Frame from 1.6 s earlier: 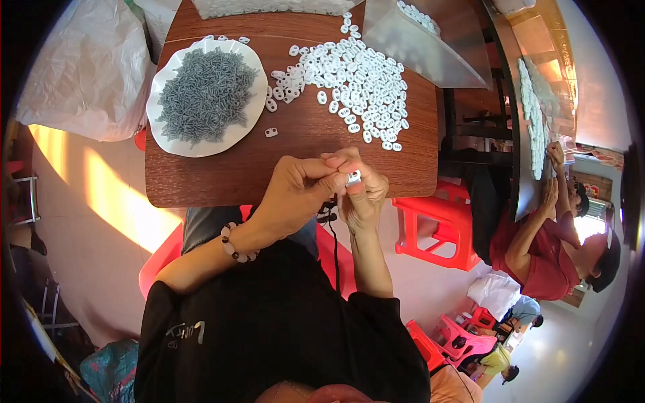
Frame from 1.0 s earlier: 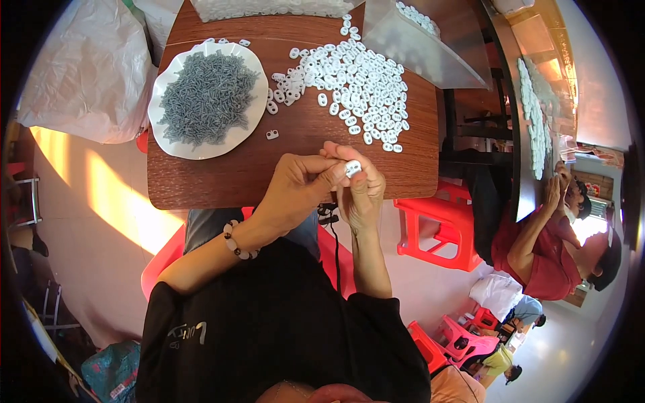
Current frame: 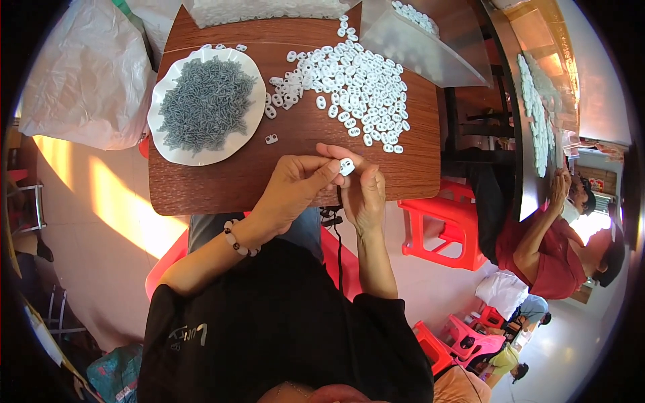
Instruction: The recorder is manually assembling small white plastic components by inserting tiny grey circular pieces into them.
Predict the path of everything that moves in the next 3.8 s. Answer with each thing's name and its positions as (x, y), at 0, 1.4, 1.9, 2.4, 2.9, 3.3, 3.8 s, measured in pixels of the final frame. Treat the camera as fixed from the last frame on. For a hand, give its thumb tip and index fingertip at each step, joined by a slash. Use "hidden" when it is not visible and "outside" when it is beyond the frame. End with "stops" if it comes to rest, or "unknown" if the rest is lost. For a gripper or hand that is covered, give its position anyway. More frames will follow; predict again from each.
left hand: (337, 164)/(343, 178) (297, 167)/(292, 187) (299, 169)/(290, 189) (300, 171)/(293, 185) (304, 170)/(297, 185) stops
right hand: (380, 167)/(331, 149) (444, 67)/(447, 62) (405, 154)/(410, 147) (344, 134)/(345, 122) (305, 108)/(298, 90) (293, 81)/(287, 71) (297, 87)/(295, 79)

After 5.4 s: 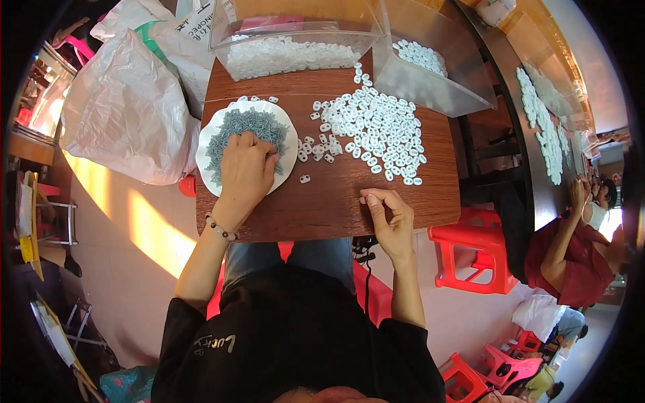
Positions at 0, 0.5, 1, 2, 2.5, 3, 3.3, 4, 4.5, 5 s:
small translucent white two-hole plastic piece: hidden hidden (306, 181) (342, 205) (342, 209) (339, 209) (341, 208) (336, 210) (336, 214) (337, 216)
pinch of tiny grey plastic pieces: hidden (259, 145) (282, 163) (334, 204) (336, 207) (335, 207) (332, 207) hidden hidden hidden
left hand: (272, 159)/(272, 151) (255, 142)/(253, 143) (291, 176)/(289, 183) (328, 205)/(326, 207) (330, 209)/(328, 210) stops
right hand: (371, 197)/(366, 192) (358, 195)/(353, 188) (307, 186)/(305, 175) (345, 205)/(344, 197) (345, 206)/(346, 204) (342, 207)/(344, 205) (344, 205)/(346, 206) (340, 207)/(342, 206) (340, 210)/(341, 212) (342, 214)/(343, 217)

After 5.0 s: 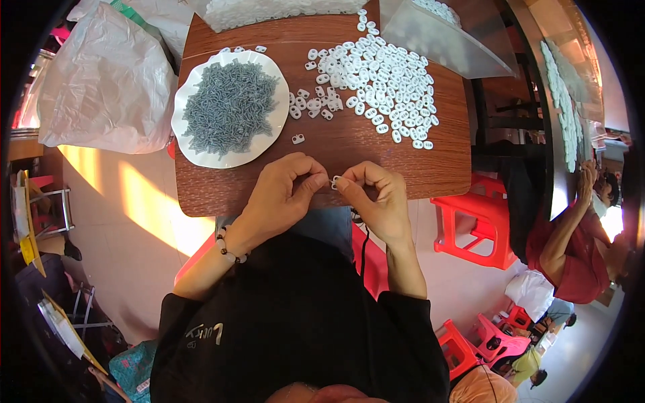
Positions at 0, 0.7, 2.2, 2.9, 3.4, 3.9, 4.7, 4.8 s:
small translucent white two-hole plastic piece: (336, 182) (333, 183) (333, 179) (339, 182) (355, 187) (367, 174) (364, 163) (366, 165)
left hand: (323, 178)/(320, 178) (321, 180)/(318, 180) (324, 178)/(322, 185) (327, 162)/(338, 168) (335, 176)/(346, 183) (354, 185)/(363, 187) (348, 176)/(358, 178) (342, 169)/(351, 172)
right hand: (342, 182)/(343, 185) (339, 181)/(342, 185) (339, 178)/(340, 182) (348, 181)/(351, 180) (359, 186)/(365, 185) (369, 173)/(374, 173) (362, 167)/(368, 165) (366, 168)/(368, 168)

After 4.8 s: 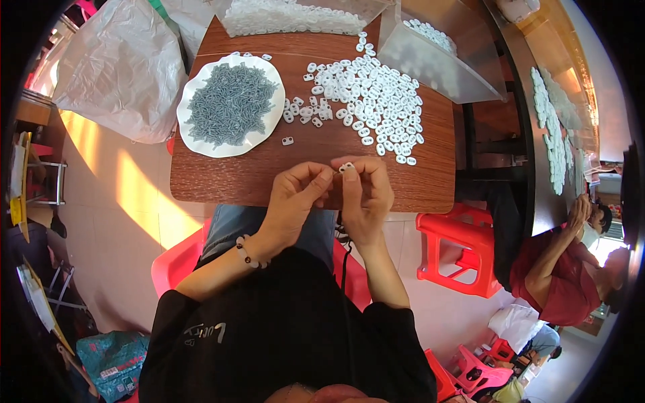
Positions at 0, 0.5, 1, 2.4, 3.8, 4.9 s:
small translucent white two-hole plastic piece: (347, 168) (324, 189) (320, 188) (323, 190) (323, 186) (320, 185)
left hand: (324, 170)/(332, 175) (311, 180)/(310, 184) (312, 183)/(310, 184) (314, 184)/(311, 187) (313, 179)/(310, 182) (313, 176)/(308, 178)
right hand: (346, 171)/(348, 171) (327, 189)/(329, 192) (325, 190)/(328, 192) (328, 190)/(328, 192) (325, 187)/(326, 187) (323, 185)/(323, 186)

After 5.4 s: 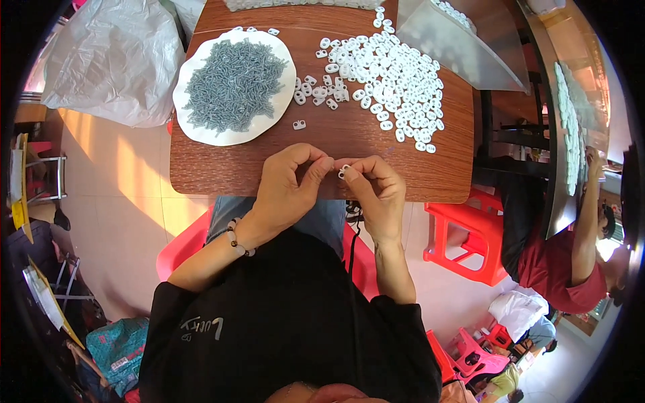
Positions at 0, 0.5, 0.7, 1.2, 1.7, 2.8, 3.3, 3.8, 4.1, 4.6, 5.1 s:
small translucent white two-hole plastic piece: (345, 171) (380, 160) (384, 155) (396, 148) (401, 137) (386, 127) (383, 137) (378, 143) (375, 144) (369, 142) (376, 137)
left hand: (331, 161)/(324, 166) (348, 139)/(343, 145) (369, 128)/(361, 127) (365, 115)/(360, 118) (374, 110)/(368, 111) (369, 119)/(366, 126) (372, 126)/(369, 133) (371, 135)/(366, 137) (370, 133)/(364, 136) (365, 135)/(359, 137) (370, 127)/(369, 136)
right hand: (350, 171)/(345, 173) (388, 159)/(383, 161) (396, 153)/(393, 149) (403, 144)/(396, 138) (405, 143)/(401, 137) (388, 132)/(384, 127) (389, 140)/(382, 142) (383, 147)/(377, 148) (380, 147)/(375, 148) (372, 144)/(368, 146) (381, 139)/(374, 141)

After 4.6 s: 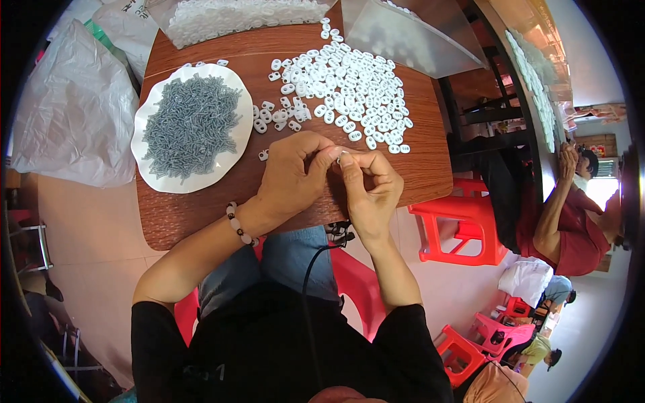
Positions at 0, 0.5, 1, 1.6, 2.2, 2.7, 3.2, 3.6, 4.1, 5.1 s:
left hand: (335, 151)/(329, 154) (338, 141)/(339, 151) (336, 143)/(333, 154) (333, 147)/(332, 154) (337, 143)/(334, 153) (332, 133)/(337, 149) (334, 143)/(336, 148) (337, 145)/(336, 151) (334, 146)/(332, 152) (333, 139)/(333, 148)

